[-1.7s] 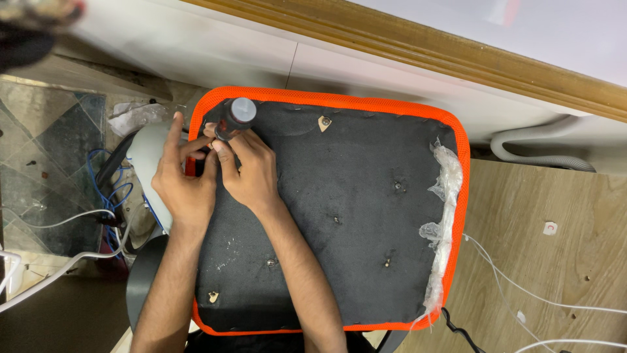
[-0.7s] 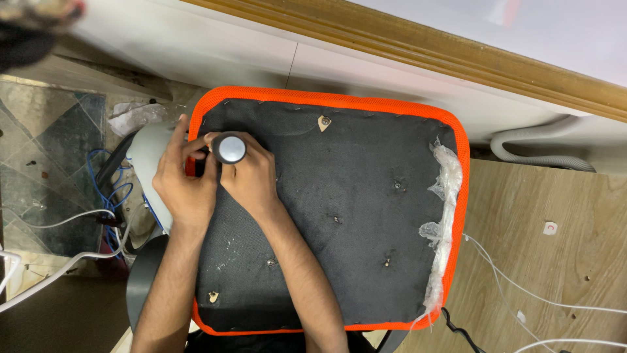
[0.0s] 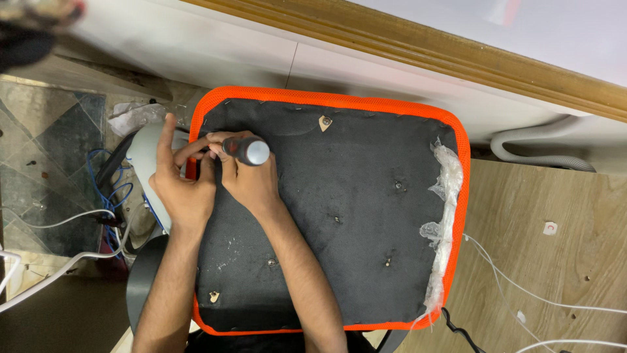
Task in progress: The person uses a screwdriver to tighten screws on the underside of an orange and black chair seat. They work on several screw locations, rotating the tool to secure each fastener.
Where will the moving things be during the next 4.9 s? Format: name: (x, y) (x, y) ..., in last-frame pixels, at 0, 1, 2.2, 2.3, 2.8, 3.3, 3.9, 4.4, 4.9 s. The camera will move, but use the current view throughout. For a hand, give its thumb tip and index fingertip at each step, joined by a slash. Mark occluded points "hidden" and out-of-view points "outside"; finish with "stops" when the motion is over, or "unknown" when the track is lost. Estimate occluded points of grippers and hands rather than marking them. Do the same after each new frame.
red and black screwdriver: (241, 149) (263, 143) (203, 127) (207, 122) (181, 156) (163, 155) (179, 141) (228, 129) (210, 142)
left hand: (209, 155)/(166, 114) (208, 153)/(180, 114) (208, 148)/(189, 117) (210, 150)/(189, 116) (211, 152)/(183, 116) (208, 150)/(186, 115) (207, 149)/(189, 131) (207, 150)/(197, 127) (212, 150)/(187, 120)
right hand: (215, 144)/(211, 137) (221, 142)/(218, 138) (206, 141)/(211, 136) (212, 140)/(210, 134) (208, 144)/(208, 136) (211, 149)/(193, 131) (210, 145)/(207, 135) (209, 144)/(208, 128) (220, 143)/(214, 137)

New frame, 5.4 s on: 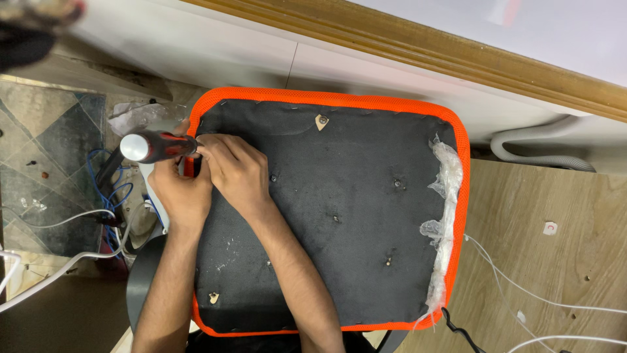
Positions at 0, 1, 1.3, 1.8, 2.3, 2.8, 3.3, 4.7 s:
red and black screwdriver: (167, 146) (383, 163) (379, 187) (373, 197) (377, 194) (386, 214) (473, 211) (432, 226)
left hand: (208, 154)/(183, 122) (250, 185)/(236, 149) (292, 224)/(284, 176) (303, 210)/(291, 178) (284, 201)/(275, 177) (277, 196)/(266, 161) (290, 196)/(265, 147) (320, 218)/(312, 171)
right hand: (203, 147)/(204, 140) (324, 157)/(329, 156) (324, 176)/(328, 173) (324, 187)/(328, 185) (325, 188)/(329, 186) (337, 192)/(343, 190) (422, 189)/(428, 190) (381, 204)/(387, 204)

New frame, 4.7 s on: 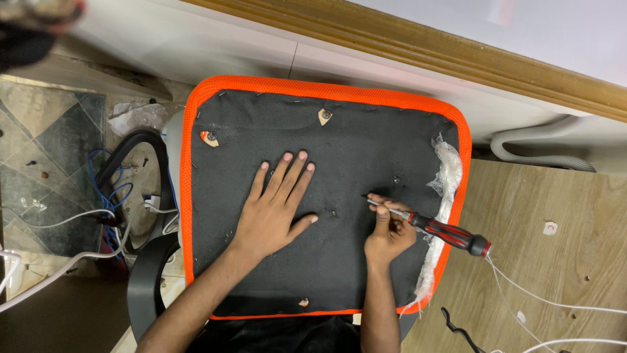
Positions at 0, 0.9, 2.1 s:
red and black screwdriver: (431, 227) (431, 233) (466, 206)
left hand: (317, 218)/(309, 170) (317, 208)/(313, 179) (329, 226)/(322, 204)
right hand: (380, 204)/(386, 203) (381, 210)/(386, 209) (416, 180)/(420, 181)

